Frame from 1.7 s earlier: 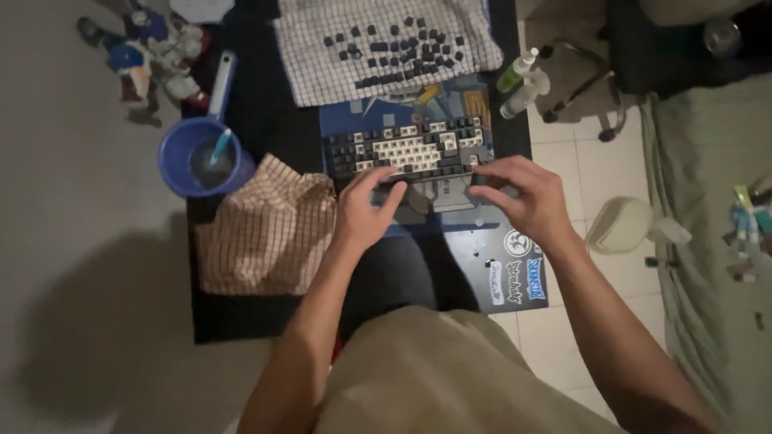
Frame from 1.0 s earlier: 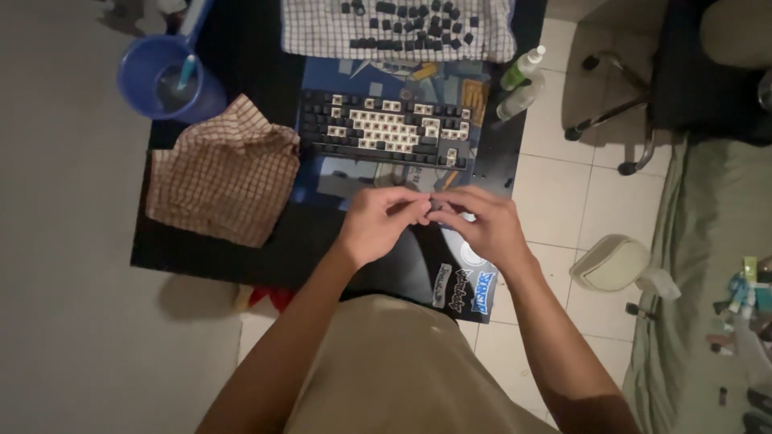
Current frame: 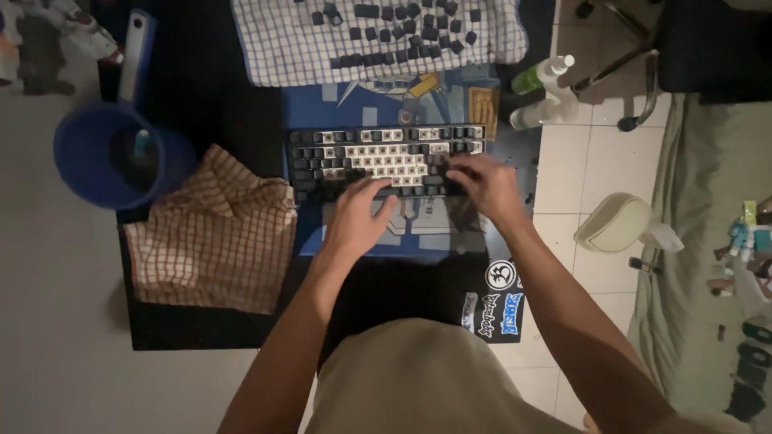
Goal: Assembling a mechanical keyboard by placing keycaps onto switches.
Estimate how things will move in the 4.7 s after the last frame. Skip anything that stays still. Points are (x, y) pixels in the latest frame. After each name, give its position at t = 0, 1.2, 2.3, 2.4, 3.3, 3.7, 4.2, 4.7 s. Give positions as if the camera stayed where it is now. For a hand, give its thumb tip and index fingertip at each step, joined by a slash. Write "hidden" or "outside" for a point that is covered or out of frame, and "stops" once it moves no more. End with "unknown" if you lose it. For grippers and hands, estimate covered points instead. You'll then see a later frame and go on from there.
black keycap: (444, 166) (432, 154) (455, 173) (466, 173) (498, 140) (491, 130) stops
left hand: (393, 197)/(387, 178) (386, 207)/(377, 182) (358, 198)/(356, 190) (363, 194)/(360, 195) (395, 207)/(386, 177) stops
right hand: (451, 174)/(454, 159) (430, 164)/(440, 145) (458, 185)/(463, 169) (470, 185)/(474, 170) (504, 149)/(507, 136) (493, 137)/(501, 121) (497, 137)/(499, 126) (495, 137)/(497, 126)

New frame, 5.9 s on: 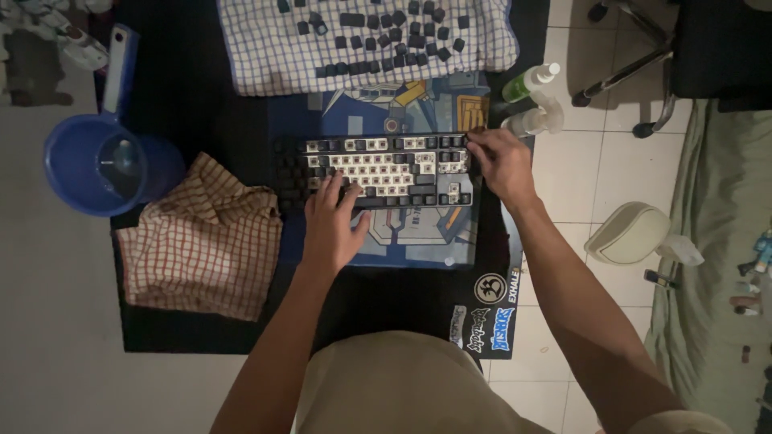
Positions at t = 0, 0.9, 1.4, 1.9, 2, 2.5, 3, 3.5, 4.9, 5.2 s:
black keycap: (466, 140) (490, 141) (504, 142) (489, 156) (489, 156) (485, 154) (477, 154) (469, 143) hidden hidden
left hand: (367, 216)/(358, 188) (386, 205)/(380, 179) (460, 162)/(455, 136) (468, 150)/(475, 139) (465, 150)/(476, 131) (444, 156)/(442, 147) (441, 154)/(442, 147) (427, 166)/(443, 144) (288, 153)/(271, 129) (264, 122)/(241, 97)
right hand: (471, 145)/(472, 133) (454, 154)/(452, 138) (504, 151)/(508, 134) (494, 168)/(496, 157) (493, 168)/(497, 157) (490, 165)/(495, 152) (482, 166)/(486, 153) (476, 152)/(477, 140) (456, 126)/(452, 114) (383, 100)/(381, 83)

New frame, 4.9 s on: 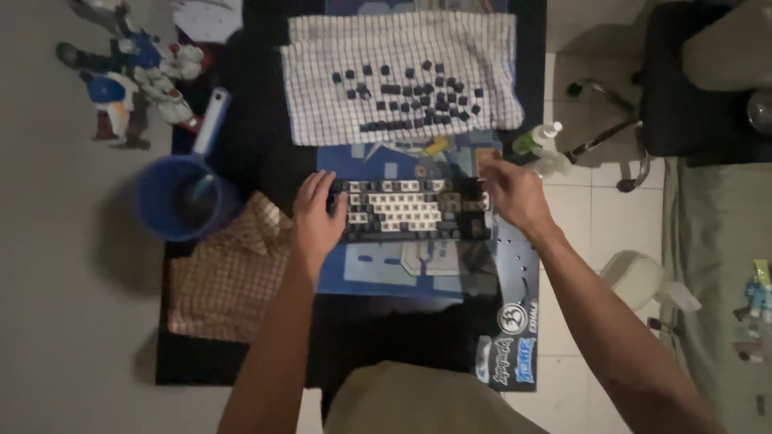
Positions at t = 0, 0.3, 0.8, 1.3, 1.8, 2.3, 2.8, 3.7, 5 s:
black keycap: (351, 94) (351, 94) (351, 94) (356, 90) (406, 150) (410, 196) (406, 214) (394, 222) (390, 216)
left hand: (343, 194)/(331, 174) (325, 168)/(307, 148) (320, 160)/(307, 132) (315, 154)/(299, 122) (323, 153)/(304, 122) (324, 156)/(304, 127) stops
right hand: (489, 175)/(485, 166) (430, 153)/(428, 140) (370, 124)/(367, 107) (347, 92)/(342, 75) (395, 154)/(401, 139) (400, 200)/(403, 184) (403, 219)/(407, 203) (397, 249)/(380, 230) (399, 225)/(401, 210)

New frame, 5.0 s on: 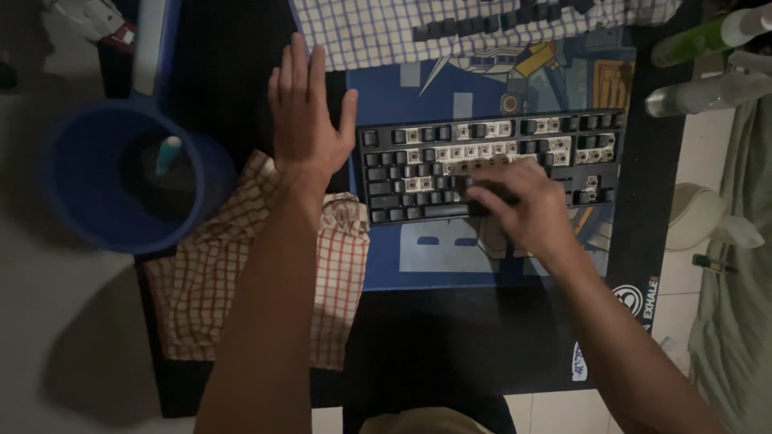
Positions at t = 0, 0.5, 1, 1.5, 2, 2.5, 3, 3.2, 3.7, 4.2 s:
black keycap: outside outside outside outside outside outside outside outside (467, 65) (491, 53)
black keycap: (420, 34) (420, 34) (391, 34) (387, 42) stops
left hand: (351, 93)/(316, 47) (340, 92)/(312, 41) (335, 92)/(302, 36) (338, 92)/(307, 40) (336, 90)/(305, 39) (335, 89)/(304, 38) (334, 90)/(305, 37) (332, 88)/(303, 35) (335, 90)/(311, 41) (340, 91)/(313, 44)
right hand: (473, 195)/(476, 174) (450, 60)/(456, 38) (392, 45)/(393, 23) (451, 26)/outside (411, 45)/(407, 11) (424, 47)/(416, 6) outside outside (463, 82)/(473, 50) (492, 71)/(501, 28)

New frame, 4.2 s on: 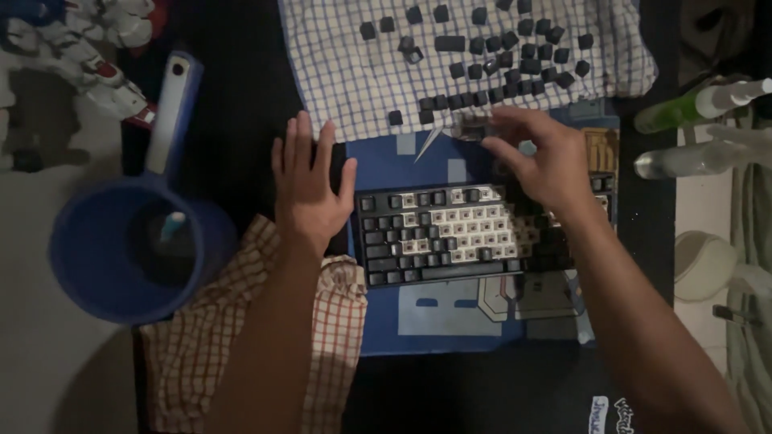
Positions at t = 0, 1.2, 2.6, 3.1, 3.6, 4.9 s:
black keycap: (489, 129) (517, 195) (513, 200) (539, 199) hidden (527, 208)
right hand: (490, 144)/(496, 109) (523, 229)/(529, 188) (519, 228)/(510, 215) (552, 217)/(547, 195) (510, 249)/(523, 212) (527, 226)/(528, 207)

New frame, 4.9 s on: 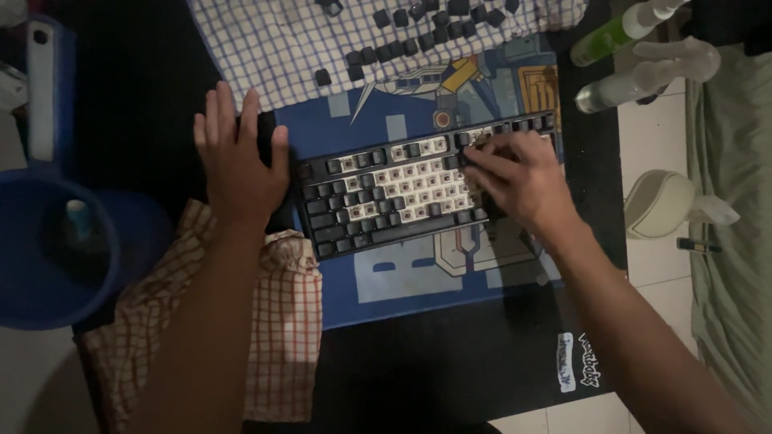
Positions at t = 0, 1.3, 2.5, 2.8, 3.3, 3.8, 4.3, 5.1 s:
black keycap: (468, 154) (481, 155) (541, 125) (529, 140) (527, 138) (561, 148) (574, 177) (550, 218)
left hand: (280, 131)/(252, 93) (278, 129)/(250, 92) (280, 128)/(251, 92) (280, 127)/(250, 92) (280, 129)/(249, 92) (278, 131)/(248, 91) (288, 121)/(254, 83) (318, 150)/(270, 86)
right hand: (472, 175)/(470, 154) (492, 171)/(487, 154) (543, 138)/(552, 119) (534, 152)/(545, 130) (530, 148)/(538, 130) (563, 162)/(578, 136) (579, 193)/(586, 173) (557, 239)/(572, 211)

